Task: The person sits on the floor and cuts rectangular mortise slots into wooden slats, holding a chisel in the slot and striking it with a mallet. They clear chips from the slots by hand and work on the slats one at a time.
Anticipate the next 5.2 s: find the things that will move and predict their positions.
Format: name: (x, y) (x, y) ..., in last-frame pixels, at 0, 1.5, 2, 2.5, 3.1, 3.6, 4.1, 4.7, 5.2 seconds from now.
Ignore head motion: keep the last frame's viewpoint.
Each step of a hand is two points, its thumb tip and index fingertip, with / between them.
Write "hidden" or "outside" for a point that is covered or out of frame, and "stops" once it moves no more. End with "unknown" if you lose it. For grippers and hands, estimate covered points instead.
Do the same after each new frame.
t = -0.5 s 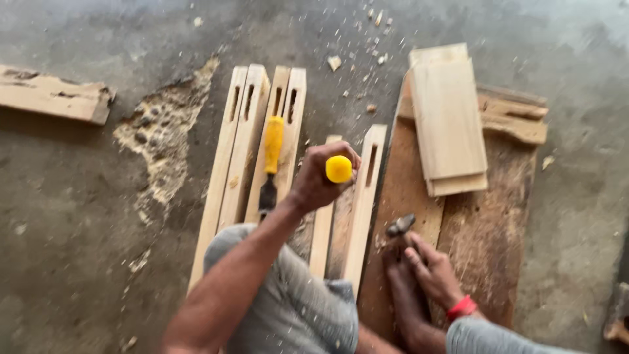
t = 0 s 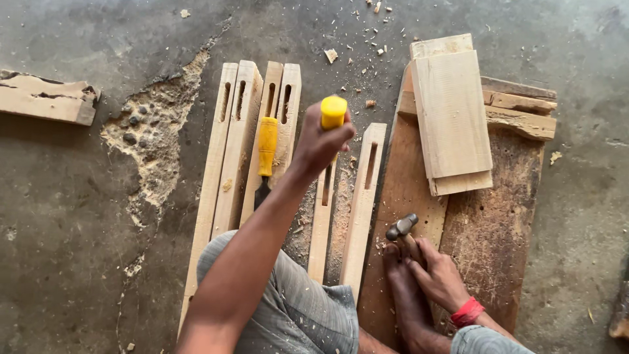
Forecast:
narrow chisel with yellow handle: (332, 120) (333, 129) (343, 151) (347, 121) (338, 122) (339, 129) (346, 161) (339, 118) (343, 122)
hammer with wooden handle: (414, 248) (375, 76) (374, 122) (426, 98) (371, 100) (370, 94) (390, 114) (421, 103) (378, 113)
left hand: (355, 125)/(351, 126) (350, 132)/(345, 136) (364, 149)/(357, 147) (362, 126)/(358, 133) (353, 127)/(348, 132) (355, 136)/(352, 135) (364, 161)/(360, 161) (352, 120)/(346, 129) (358, 130)/(353, 136)
right hand: (410, 261)/(412, 246) (386, 92)/(375, 88) (388, 134)/(386, 132) (418, 118)/(416, 117) (394, 112)/(398, 113) (390, 112)/(385, 110) (400, 134)/(404, 134) (416, 122)/(413, 120) (382, 102)/(382, 109)

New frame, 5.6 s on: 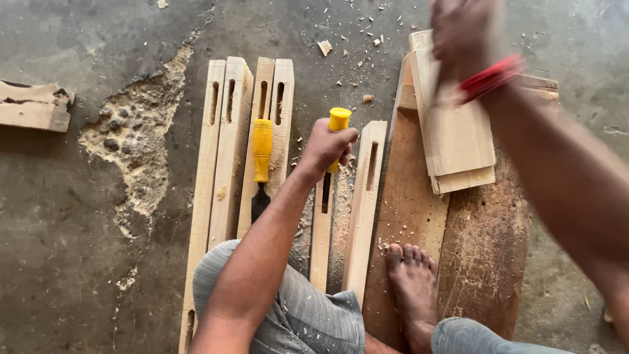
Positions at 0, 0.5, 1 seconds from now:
narrow chisel with yellow handle: (338, 126) (336, 144) (301, 184)
hammer with wooden handle: (450, 54) (386, 152) (430, 210)
left hand: (355, 135)/(351, 138) (354, 154)/(349, 155) (331, 184)/(322, 187)
right hand: (414, 40)/(407, 40) (386, 163)/(390, 166) (418, 226)/(418, 218)

